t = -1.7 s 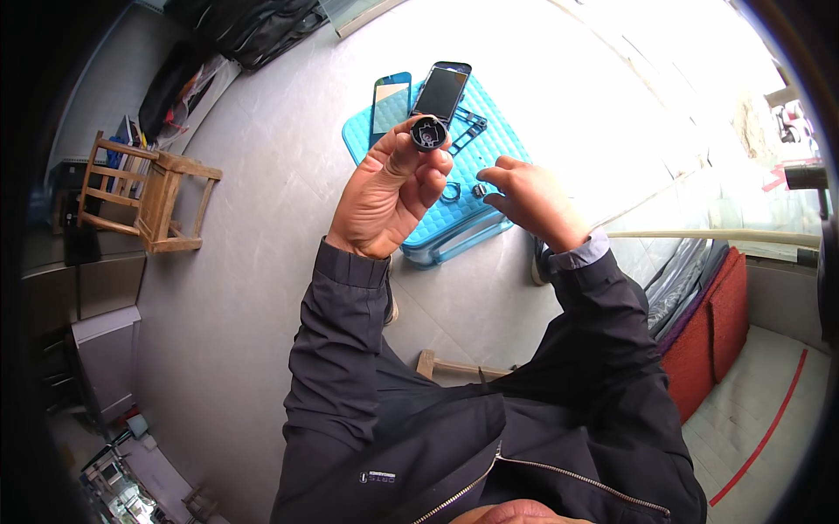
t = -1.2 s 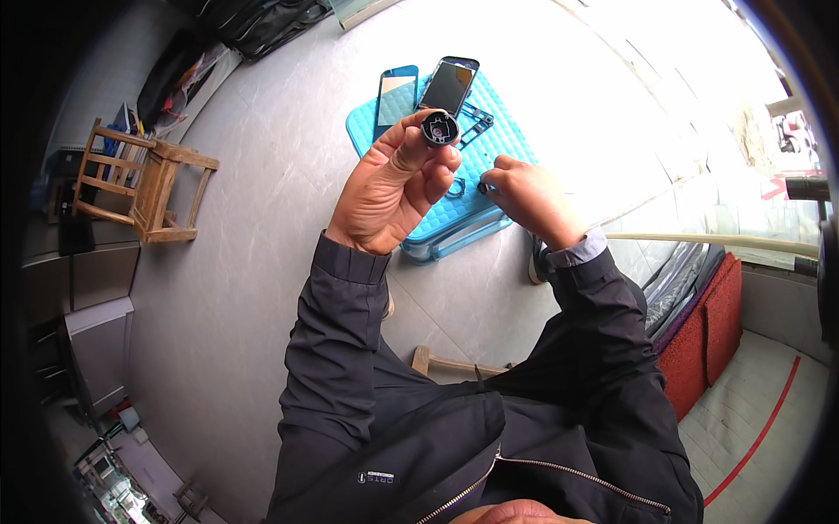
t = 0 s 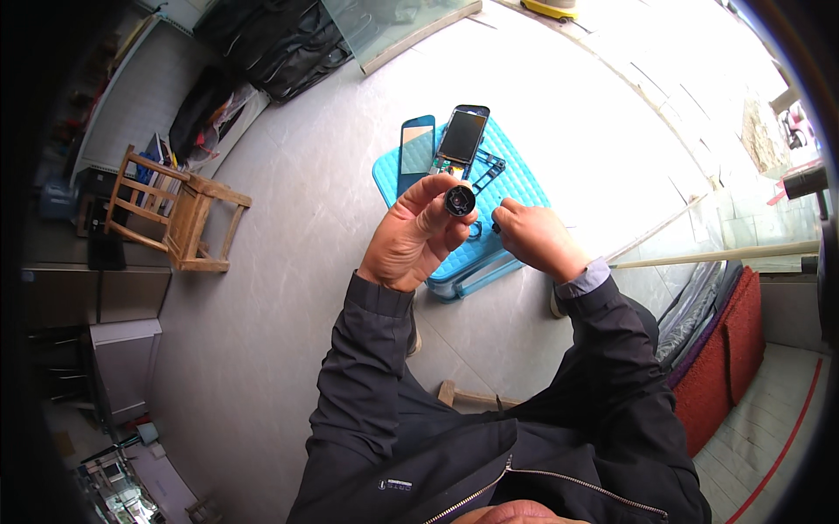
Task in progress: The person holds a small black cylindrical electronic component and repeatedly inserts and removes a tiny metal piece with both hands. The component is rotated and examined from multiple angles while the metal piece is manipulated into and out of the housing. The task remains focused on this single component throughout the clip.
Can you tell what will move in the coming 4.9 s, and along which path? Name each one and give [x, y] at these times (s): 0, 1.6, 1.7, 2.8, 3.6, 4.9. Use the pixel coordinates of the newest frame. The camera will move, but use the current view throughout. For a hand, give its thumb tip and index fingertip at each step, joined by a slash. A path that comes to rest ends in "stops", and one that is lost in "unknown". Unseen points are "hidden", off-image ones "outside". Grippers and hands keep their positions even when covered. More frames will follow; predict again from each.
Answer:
black cylindrical housing: [459, 200] [487, 207] [487, 207] [485, 207] [487, 208] [489, 217]
small metal connector piece: [497, 228] [499, 209] [499, 209] [493, 206] [497, 207] [499, 216]
left hand: [436, 208]/[452, 178] [474, 206]/[482, 194] [474, 206]/[482, 194] [475, 207]/[482, 192] [474, 210]/[478, 193] [474, 214]/[486, 201]
right hand: [508, 227]/[508, 224] [508, 222]/[511, 205] [508, 222]/[511, 205] [505, 223]/[516, 206] [496, 225]/[506, 204] [495, 238]/[498, 202]

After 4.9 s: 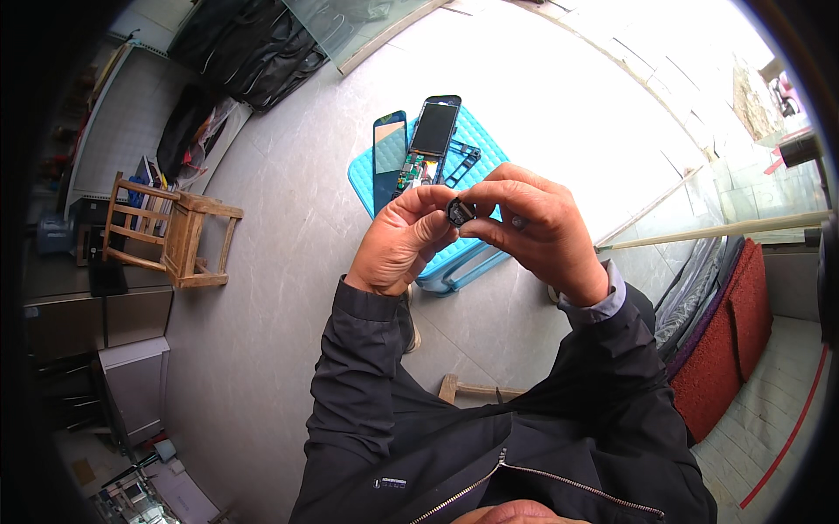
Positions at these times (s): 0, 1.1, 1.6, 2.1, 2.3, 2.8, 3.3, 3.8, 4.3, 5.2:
small metal connector piece: [464, 211] [476, 209] [475, 215] [482, 216] [479, 216] [484, 226] [481, 212] [477, 216] [472, 221] [469, 226]
small metal screwdriver: [516, 221] [534, 218] [534, 220] [541, 221] [540, 222] [545, 232] [539, 225] [536, 227] [532, 228] [528, 226]
right hand: [464, 234]/[461, 197] [481, 228]/[479, 197] [482, 233]/[479, 201] [489, 235]/[483, 201] [489, 235]/[481, 202] [491, 241]/[479, 208] [483, 234]/[483, 201] [481, 236]/[481, 204] [475, 237]/[471, 205] [475, 244]/[468, 213]

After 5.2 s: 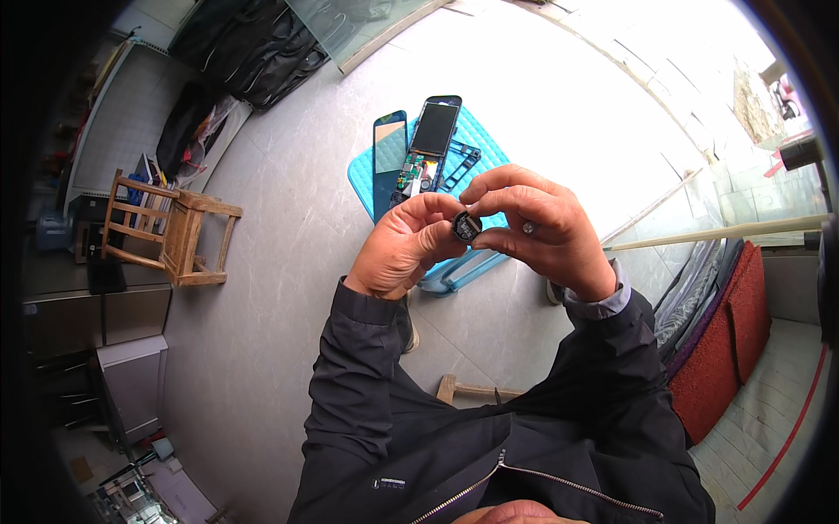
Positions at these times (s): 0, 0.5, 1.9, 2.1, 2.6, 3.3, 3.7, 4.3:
black cylindrical housing: [465, 227] [466, 227] [466, 229] [466, 229] [466, 227] [466, 214] [475, 200] [475, 205]
small metal connector piece: [469, 225] [469, 226] [471, 228] [471, 227] [473, 225] [476, 213] [493, 201] [503, 199]
left hand: [447, 223]/[459, 210] [447, 225]/[460, 210] [446, 224]/[458, 213] [446, 225]/[458, 213] [446, 225]/[458, 210] [454, 220]/[456, 197] [477, 217]/[462, 180] [486, 226]/[470, 190]
right hand: [475, 244]/[469, 213] [480, 245]/[475, 215] [485, 236]/[473, 213] [485, 236]/[473, 213] [486, 236]/[474, 212] [488, 224]/[481, 205] [492, 211]/[494, 197] [504, 210]/[500, 195]

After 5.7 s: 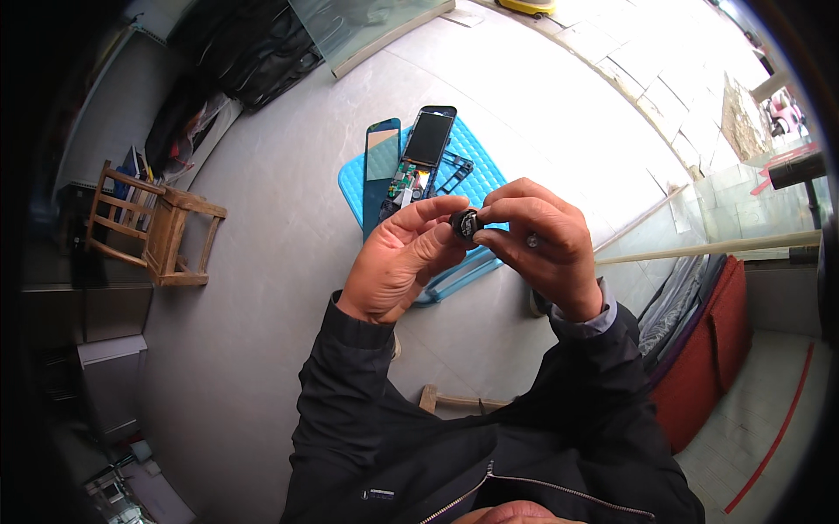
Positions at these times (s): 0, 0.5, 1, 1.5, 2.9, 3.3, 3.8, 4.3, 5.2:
small metal screwdriver: [532, 241] [530, 244] [522, 244] [523, 240] [517, 241] [515, 243] [519, 238] [512, 244] [508, 246]
left hand: [447, 223]/[462, 202] [439, 230]/[457, 203] [451, 232]/[454, 203] [455, 235]/[453, 200] [466, 261]/[452, 211] [467, 260]/[452, 210] [469, 259]/[452, 208] [469, 259]/[453, 210] [467, 245]/[455, 205]

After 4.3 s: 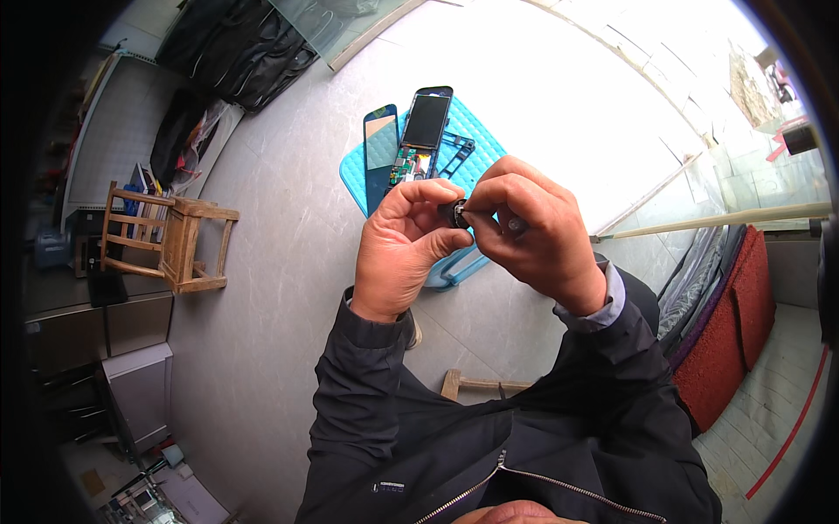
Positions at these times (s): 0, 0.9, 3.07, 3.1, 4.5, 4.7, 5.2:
small metal screwdriver: [514, 224] [510, 227] [536, 198] [536, 198] hidden hidden hidden
left hand: [470, 242]/[449, 193] [467, 228]/[452, 187] [458, 218]/[461, 192] [458, 217]/[460, 191] [461, 228]/[459, 192] stops
right hand: [469, 218]/[482, 208] [468, 216]/[478, 203] [494, 198]/[483, 189] [493, 198]/[483, 188] [483, 203]/[479, 195] [480, 201]/[474, 191] [481, 209]/[463, 197]

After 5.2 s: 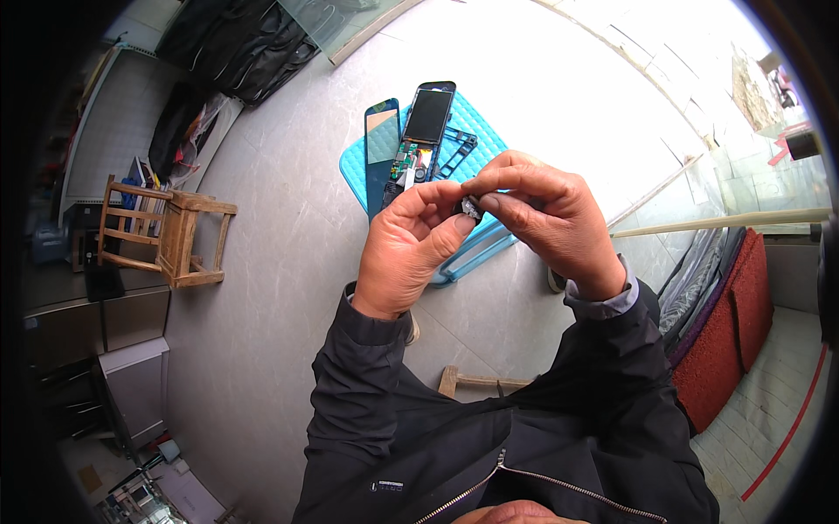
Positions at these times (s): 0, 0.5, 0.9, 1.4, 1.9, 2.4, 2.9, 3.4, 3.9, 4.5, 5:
black cylindrical housing: [467, 208] [465, 214] [464, 221] [461, 221] [462, 220] [460, 213] [459, 210] [463, 214] [454, 202] [441, 194] [437, 189]
small metal connector piece: [472, 208] [472, 216] [469, 221] [468, 221] [470, 220] [468, 214] [467, 209] [484, 202] [481, 207] [469, 198] [472, 190]
left hand: [467, 224]/[462, 189] [462, 227]/[461, 194] [462, 231]/[462, 196] [459, 233]/[462, 198] [456, 233]/[461, 199] [458, 227]/[462, 195] [458, 222]/[461, 191] [458, 226]/[463, 192] [450, 218]/[449, 181] [422, 210]/[426, 171] [421, 201]/[426, 165]
right hand: [485, 205]/[467, 192] [484, 222]/[467, 198] [483, 235]/[467, 202] [483, 236]/[476, 202] [483, 235]/[479, 203] [485, 228]/[463, 194] [477, 229]/[460, 190] [492, 224]/[482, 188] [488, 226]/[478, 191] [474, 221]/[469, 183] [475, 209]/[474, 173]

